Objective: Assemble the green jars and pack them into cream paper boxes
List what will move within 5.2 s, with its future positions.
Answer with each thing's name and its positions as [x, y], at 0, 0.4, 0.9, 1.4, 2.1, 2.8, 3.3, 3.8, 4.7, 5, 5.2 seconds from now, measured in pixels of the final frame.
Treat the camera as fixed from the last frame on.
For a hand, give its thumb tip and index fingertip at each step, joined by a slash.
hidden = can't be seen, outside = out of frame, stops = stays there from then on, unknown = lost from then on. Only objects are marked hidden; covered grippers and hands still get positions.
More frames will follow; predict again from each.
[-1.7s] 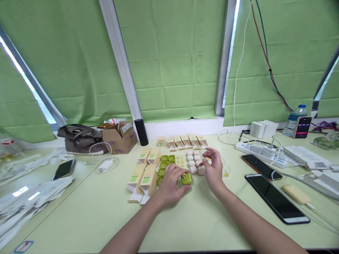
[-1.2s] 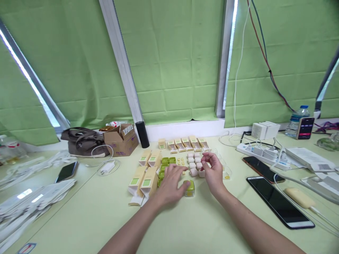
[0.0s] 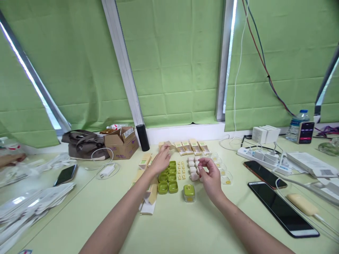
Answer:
cream paper box: [171, 147] [184, 144] [194, 154] [189, 156] [182, 180] [184, 181] [187, 170] [181, 166] [181, 173] stops
left hand: [170, 154]/[173, 149] [178, 179]/[185, 166] [179, 189]/[189, 183] [184, 169]/[181, 155] [177, 176]/[178, 167] [175, 179]/[179, 179] [181, 178]/[176, 163] [178, 172]/[173, 162] [179, 171]/[178, 162] stops
right hand: [199, 165]/[199, 162] [197, 160]/[195, 155] [199, 160]/[199, 154] [192, 168]/[190, 156] [195, 178]/[189, 170] [196, 181]/[189, 183] [190, 177]/[190, 162] unknown

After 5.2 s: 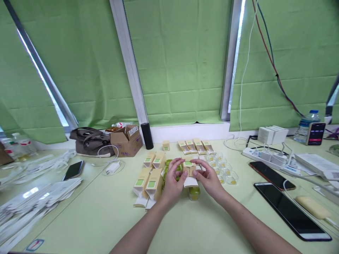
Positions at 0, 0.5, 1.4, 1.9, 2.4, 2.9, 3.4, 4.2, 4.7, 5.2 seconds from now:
assembled green-lidded jar: [194, 193] [194, 193] [194, 193] [194, 193] [194, 193] [194, 193] [194, 193] [194, 193] [195, 190] [208, 169]
cream paper box: [189, 170] [191, 168] [186, 166] [186, 166] [188, 166] [188, 166] [187, 165] [177, 158] [180, 164] [190, 176]
right hand: [193, 171]/[191, 163] [194, 169]/[193, 160] [191, 176]/[189, 163] [191, 175]/[189, 164] [193, 176]/[191, 165] [194, 175]/[191, 166] [193, 174]/[189, 166] [196, 177]/[191, 172] [197, 196]/[195, 189] [207, 169]/[205, 165]

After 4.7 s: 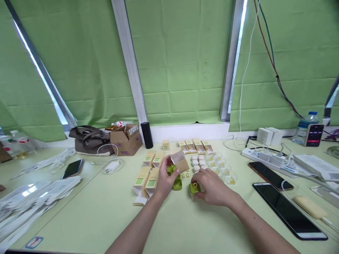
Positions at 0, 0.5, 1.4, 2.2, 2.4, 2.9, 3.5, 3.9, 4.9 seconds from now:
assembled green-lidded jar: [194, 189] [208, 169] [206, 166] [203, 165] [199, 167] [196, 170] [193, 181] [193, 184] [193, 187]
cream paper box: [180, 163] [190, 176] [195, 189] stops
left hand: [180, 168]/[174, 157] [187, 183]/[187, 167] [192, 185]/[191, 182] [189, 176]/[191, 174] [189, 177]/[190, 169] [186, 180]/[189, 166] stops
right hand: [197, 195]/[194, 188] [207, 169]/[205, 165] [209, 166]/[205, 160] [207, 166]/[203, 160] [203, 167]/[200, 160] [196, 171]/[194, 165] [195, 184]/[196, 181] [195, 178]/[195, 182] [198, 171]/[195, 171]

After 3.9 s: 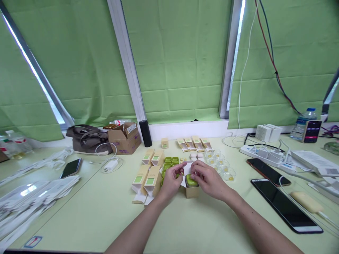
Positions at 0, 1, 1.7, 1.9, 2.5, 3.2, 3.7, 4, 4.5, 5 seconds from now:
left hand: [183, 177]/[187, 163] [183, 178]/[187, 163] [188, 178]/[184, 168] [188, 179]/[182, 167] [188, 178]/[187, 174] [182, 179]/[184, 178] [187, 184]/[189, 187] [185, 180]/[186, 183] [187, 182]/[186, 183] [187, 186]/[187, 186]
right hand: [193, 175]/[194, 179] [197, 168]/[194, 168] [200, 178]/[195, 164] [198, 180]/[194, 164] [195, 180]/[192, 168] [197, 181]/[195, 180] [199, 186]/[196, 187] [197, 181]/[197, 183] [199, 184]/[197, 185] [199, 185]/[196, 185]

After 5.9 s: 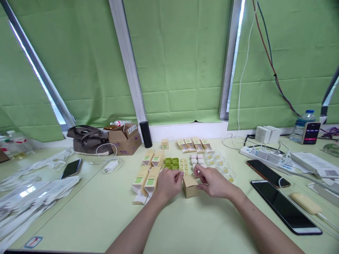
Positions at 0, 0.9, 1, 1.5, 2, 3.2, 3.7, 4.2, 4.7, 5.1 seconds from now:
cream paper box: [191, 186] [191, 183] [191, 183] [193, 183] [179, 146] hidden hidden hidden [165, 148] [165, 148]
left hand: [182, 172]/[179, 183] [182, 175]/[184, 172] [186, 180]/[188, 169] [191, 189]/[198, 171] [177, 152]/[181, 142] [178, 153]/[173, 150] [174, 152]/[170, 148] [174, 152]/[169, 146] [171, 164]/[173, 164] [173, 186]/[170, 191]
right hand: [201, 185]/[198, 178] [208, 175]/[204, 173] [208, 175]/[204, 173] [206, 174]/[201, 171] [203, 169]/[199, 162] [197, 174]/[192, 167] [196, 176]/[191, 168] [196, 177]/[191, 171] [191, 189]/[192, 193] [192, 194]/[189, 196]

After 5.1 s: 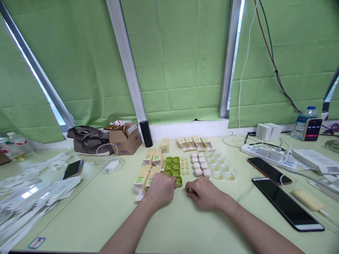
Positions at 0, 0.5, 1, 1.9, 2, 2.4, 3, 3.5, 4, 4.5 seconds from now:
green square jar lid: [178, 182] [182, 174] [192, 165] [190, 166] [188, 165] [189, 165] [189, 168] [186, 165] [177, 161] [180, 163]
left hand: [174, 185]/[171, 190] [173, 184]/[176, 187] [181, 168]/[185, 158] [188, 167]/[187, 160] [187, 166]/[186, 160] [187, 166]/[187, 163] [187, 174]/[186, 161] [188, 171]/[185, 159] [176, 162]/[179, 158] [176, 165]/[182, 158]
right hand: [193, 193]/[190, 195] [193, 181]/[189, 173] [193, 171]/[193, 161] [195, 162]/[194, 178] [193, 165]/[192, 171] [190, 172]/[191, 162] [194, 168]/[190, 165] [193, 168]/[190, 171] [195, 185]/[187, 180] [194, 184]/[187, 180]

